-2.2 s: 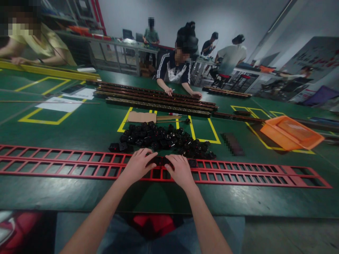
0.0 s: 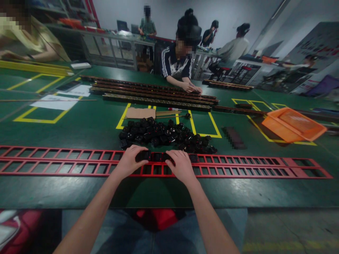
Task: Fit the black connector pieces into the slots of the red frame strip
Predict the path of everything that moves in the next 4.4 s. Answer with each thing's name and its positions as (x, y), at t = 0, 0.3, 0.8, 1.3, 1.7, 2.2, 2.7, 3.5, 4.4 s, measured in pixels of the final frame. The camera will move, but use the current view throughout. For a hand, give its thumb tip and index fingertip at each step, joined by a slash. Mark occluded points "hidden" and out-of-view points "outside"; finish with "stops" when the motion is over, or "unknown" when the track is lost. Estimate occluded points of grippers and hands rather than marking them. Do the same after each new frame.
left hand: (147, 160)/(148, 150) (148, 161)/(149, 152) (148, 159)/(149, 151) (150, 161)/(149, 153) (150, 161)/(149, 154) (149, 159)/(149, 154) (148, 159)/(149, 154) (149, 160)/(149, 154) (123, 164)/(122, 155)

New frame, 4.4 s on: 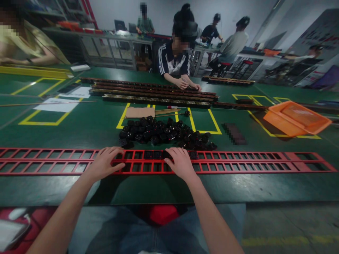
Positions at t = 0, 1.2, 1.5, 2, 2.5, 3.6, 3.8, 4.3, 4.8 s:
red slotted frame strip: (129, 155) (137, 157) (142, 157) (145, 157) (151, 158) stops
black square connector: (157, 155) (164, 157) hidden hidden hidden hidden hidden hidden hidden
black square connector: (148, 155) (155, 157) (162, 156) (162, 156) hidden hidden hidden hidden hidden
black square connector: hidden hidden hidden hidden hidden (136, 145) (147, 149) (159, 155) (162, 157)
left hand: (124, 163)/(123, 155) (136, 163)/(139, 163) (139, 162)/(145, 162) (147, 163)/(147, 164) (152, 164)/(157, 164) (136, 150)/(137, 138) (149, 153)/(150, 143) (156, 159)/(160, 149) (157, 161)/(161, 151)
right hand: (166, 159)/(165, 150) (172, 160)/(172, 151) (163, 160)/(164, 151) (160, 160)/(161, 151) (162, 160)/(162, 153) (165, 159)/(163, 151) (168, 158)/(164, 152) (164, 161)/(163, 153) (167, 159)/(165, 159)

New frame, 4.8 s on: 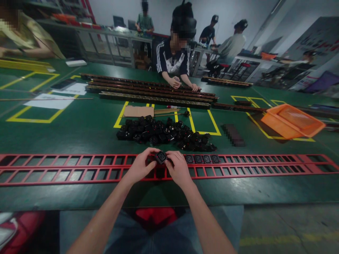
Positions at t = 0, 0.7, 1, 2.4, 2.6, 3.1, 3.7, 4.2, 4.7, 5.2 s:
right hand: (166, 160)/(164, 160) (161, 166)/(162, 156) (165, 164)/(163, 151) (163, 163)/(160, 152) (163, 164)/(160, 151) (164, 163)/(161, 153) stops

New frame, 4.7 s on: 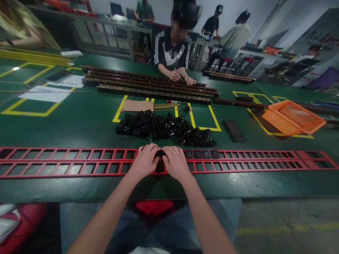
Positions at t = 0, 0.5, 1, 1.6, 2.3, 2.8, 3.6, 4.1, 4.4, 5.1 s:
black square connector: hidden hidden hidden (137, 142) (147, 152) stops
left hand: (157, 157)/(162, 151) (157, 157)/(161, 151) (138, 142)/(143, 133) (140, 145)/(138, 138) (149, 156)/(151, 148) (151, 158)/(153, 148) (152, 158)/(154, 149) (150, 158)/(154, 149) (149, 159)/(154, 149) (149, 156)/(152, 151)
right hand: (164, 156)/(161, 150) (164, 156)/(161, 150) (163, 157)/(160, 150) (163, 156)/(160, 150) (163, 156)/(160, 150) (163, 156)/(160, 150) (163, 156)/(160, 149) (153, 158)/(153, 149) stops

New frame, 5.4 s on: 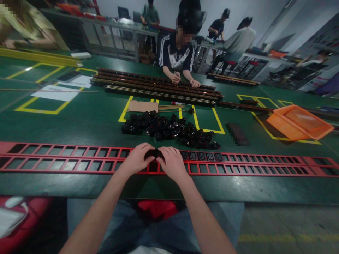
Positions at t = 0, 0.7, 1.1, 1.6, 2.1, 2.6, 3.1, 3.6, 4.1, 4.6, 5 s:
red slotted frame strip: (155, 155) (155, 155) (155, 155) (155, 155) (155, 155) (155, 155) (158, 154) (168, 154) stops
black square connector: (153, 153) (153, 152) (153, 153) (153, 152) (154, 153) (154, 153) (158, 153) (169, 154) stops
black square connector: hidden hidden hidden hidden hidden hidden hidden hidden hidden (146, 142) (153, 148)
left hand: (153, 156)/(156, 151) (153, 155)/(157, 151) (152, 156)/(155, 152) (152, 156)/(155, 152) (152, 155)/(156, 150) (152, 157)/(156, 150) (130, 154)/(130, 145) (134, 148)/(133, 146) (133, 138)/(137, 132) (149, 147)/(149, 137) (154, 154)/(152, 145)
right hand: (158, 158)/(157, 149) (158, 157)/(157, 149) (158, 157)/(157, 150) (157, 158)/(158, 151) (157, 158)/(157, 150) (157, 158)/(158, 150) (161, 157)/(160, 150) (174, 157)/(172, 150) (173, 157)/(172, 150) (173, 158)/(172, 149) (165, 155)/(165, 146)

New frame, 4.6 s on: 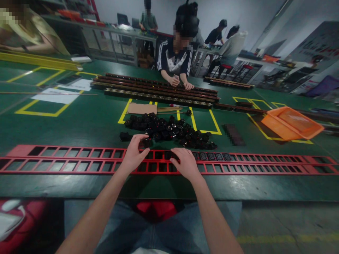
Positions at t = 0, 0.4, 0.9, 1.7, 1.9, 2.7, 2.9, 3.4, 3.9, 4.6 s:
black square connector: (145, 143) (152, 149) (159, 151) (158, 154) stops
left hand: (148, 148)/(148, 138) (153, 155)/(151, 146) (156, 158)/(156, 149) (158, 158)/(161, 147) (158, 159)/(159, 150) (157, 159)/(157, 151) (157, 158)/(157, 151) (158, 158)/(158, 150) (157, 159)/(158, 152) (155, 157)/(158, 152)
right hand: (172, 159)/(170, 150) (164, 156)/(163, 147) (165, 156)/(161, 153) (165, 155)/(161, 152) (166, 156)/(161, 152) (173, 152)/(168, 145) (162, 156)/(161, 149) (160, 158)/(160, 149) stops

